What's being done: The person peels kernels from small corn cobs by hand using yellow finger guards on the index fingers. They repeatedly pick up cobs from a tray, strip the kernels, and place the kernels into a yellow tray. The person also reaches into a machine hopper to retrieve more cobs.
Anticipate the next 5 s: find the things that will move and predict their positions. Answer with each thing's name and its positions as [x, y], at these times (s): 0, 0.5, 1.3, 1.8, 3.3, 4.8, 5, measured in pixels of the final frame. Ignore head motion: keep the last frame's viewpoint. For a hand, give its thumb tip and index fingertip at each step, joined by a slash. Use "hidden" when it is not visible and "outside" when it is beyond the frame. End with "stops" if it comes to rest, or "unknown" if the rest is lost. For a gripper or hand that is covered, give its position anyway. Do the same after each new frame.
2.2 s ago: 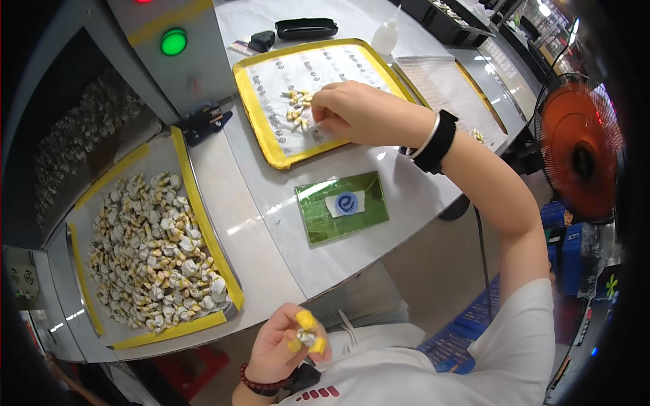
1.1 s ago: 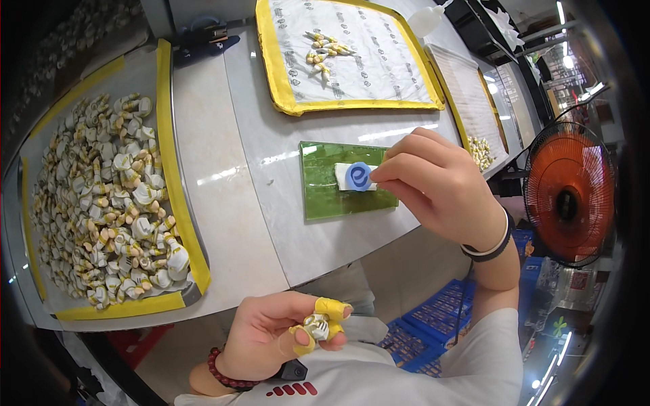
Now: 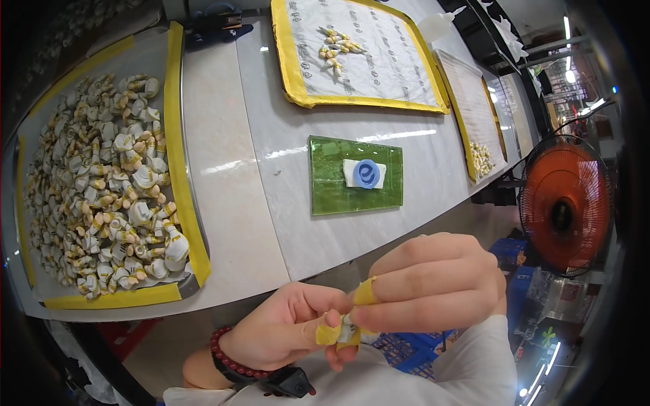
white and yellow figurine body: [346, 329] [359, 329] [304, 318] [301, 321] [351, 346] stops
small white and yellow figurine arm: [376, 310] [373, 330] [319, 328] [318, 333] [364, 354] [353, 361] [350, 365]
left hand: [326, 318]/[365, 328] [356, 352]/[367, 309] [313, 342]/[309, 291] [309, 344]/[310, 290] [343, 344]/[348, 324] [350, 355]/[348, 315] [347, 360]/[348, 318]
right hand: [374, 316]/[370, 303] [391, 323]/[382, 312] [498, 134]/[495, 119] [491, 139]/[487, 125] [365, 330]/[380, 318] [359, 347]/[368, 336] [362, 352]/[374, 337]

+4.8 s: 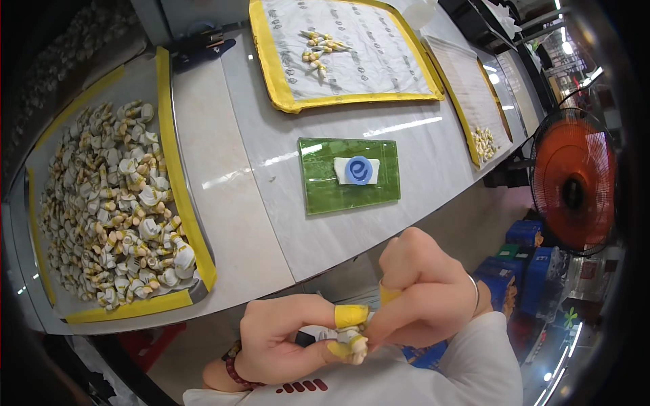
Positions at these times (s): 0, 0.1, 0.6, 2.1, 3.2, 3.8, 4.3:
small white and yellow figurine arm: hidden hidden hidden hidden [422, 163] [431, 188] [438, 213]
left hand: [355, 350]/[351, 311] [351, 356]/[350, 314] [349, 347]/[346, 320] [260, 375]/[277, 358] [269, 361]/[270, 336] [270, 335]/[285, 307] [250, 328]/[309, 287]
right hand: [362, 342]/[368, 331] [364, 347]/[372, 332] [347, 345]/[356, 336] [334, 55]/[326, 44] [425, 178]/[424, 158] [391, 248]/[395, 236] [442, 210]/[451, 202]

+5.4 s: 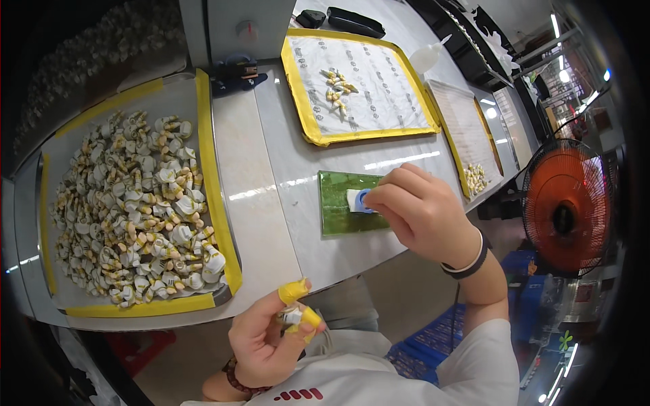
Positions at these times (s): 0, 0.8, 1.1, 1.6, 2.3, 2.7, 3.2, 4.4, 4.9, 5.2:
white and yellow figurine body: [291, 317] [331, 304] [337, 312] [356, 329] [362, 327] [357, 328] [302, 324] [286, 326] [302, 320] [319, 336]
small white and yellow figurine arm: hidden [375, 307] [385, 294] [384, 312] [381, 337] [376, 333] hidden hidden [318, 326] [337, 343]
small white and yellow figurine arm: hidden hidden hidden hidden hidden hidden hidden [376, 204] [360, 270] [342, 325]
left hand: [310, 325]/[295, 276] [343, 309]/[332, 274] [325, 307]/[335, 287] [351, 323]/[321, 315] [365, 351]/[355, 305] [358, 335]/[353, 307] [303, 331]/[319, 304] [283, 339]/[290, 310] [314, 330]/[297, 305] [332, 335]/[315, 317]
right hand: [383, 207]/[380, 202] [379, 305]/[374, 291] [384, 286]/[387, 276] [368, 323]/[369, 308] [390, 326]/[387, 325] [395, 331]/[388, 329] [473, 171]/[473, 161] [387, 209]/[388, 202] [388, 269]/[389, 259] [351, 325]/[353, 317]

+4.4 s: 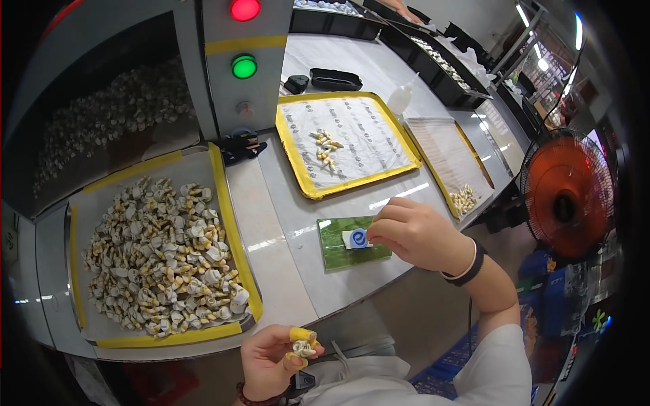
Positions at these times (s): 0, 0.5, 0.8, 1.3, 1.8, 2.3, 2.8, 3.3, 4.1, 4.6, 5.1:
white and yellow figurine body: [302, 348] [313, 339] [327, 350] [341, 360] [337, 347] [265, 353] hidden hidden hidden hidden hidden
small white and yellow figurine arm: hidden [327, 342] [344, 354] [357, 361] [343, 360] hidden hidden hidden hidden hidden hidden
small white and yellow figurine arm: [368, 240] [355, 293] [343, 336] [348, 348] [348, 354] hidden hidden hidden hidden hidden hidden
pile of white and yellow figurine bodies: [160, 258] [160, 258] [160, 258] [160, 258] [160, 258] [160, 258] [158, 256] [136, 251] stops
left hand: [299, 357]/[304, 335] [323, 346]/[308, 327] [339, 348]/[323, 335] [338, 355]/[333, 344] [345, 354]/[335, 328] [266, 350]/[248, 337] [166, 290]/[155, 253] [104, 226]/[98, 181] [60, 169]/[60, 146] [154, 124]/[152, 96] [151, 128]/[147, 104]
right hand: [377, 242]/[377, 237] [377, 289]/[374, 280] [351, 337]/[349, 327] [353, 349]/[352, 341] [358, 344]/[353, 336] [346, 359]/[335, 347] [355, 306]/[352, 301] [368, 282]/[366, 282] [358, 281]/[358, 279] [364, 267]/[360, 268] [362, 269]/[358, 268]

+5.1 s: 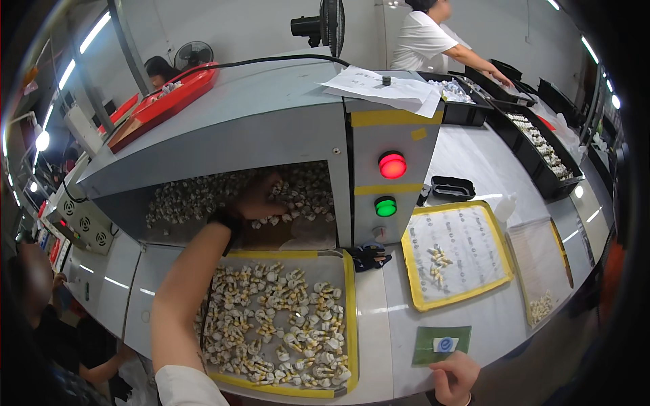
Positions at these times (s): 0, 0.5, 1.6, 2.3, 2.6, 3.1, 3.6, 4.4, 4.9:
left hand: [285, 208]/[280, 183] [276, 214]/[279, 194] [288, 215]/[279, 191] [277, 201]/[276, 190] [230, 175]/[218, 158] [262, 212]/[252, 197] [259, 214]/[260, 200] [306, 215]/[292, 177] [305, 215]/[299, 187]

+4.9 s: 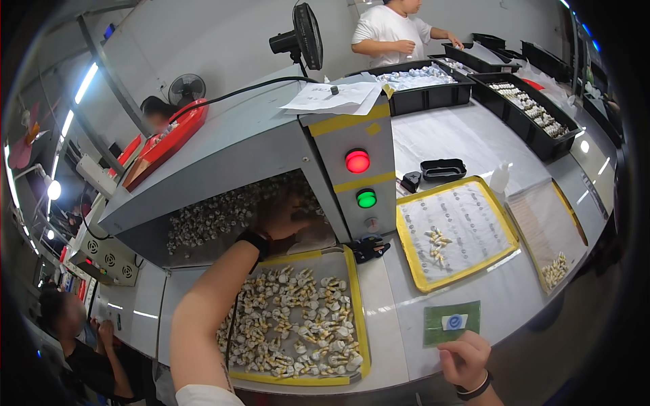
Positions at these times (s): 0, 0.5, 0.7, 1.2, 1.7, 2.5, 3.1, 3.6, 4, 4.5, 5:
left hand: [308, 221]/[298, 197] [302, 224]/[294, 201] [304, 220]/[297, 198] [298, 232]/[291, 206] [291, 232]/[293, 217] [288, 226]/[279, 219] [220, 185]/[217, 177] [298, 202]/[288, 186] [296, 212]/[290, 188] [298, 210]/[295, 200] [280, 216]/[273, 208]

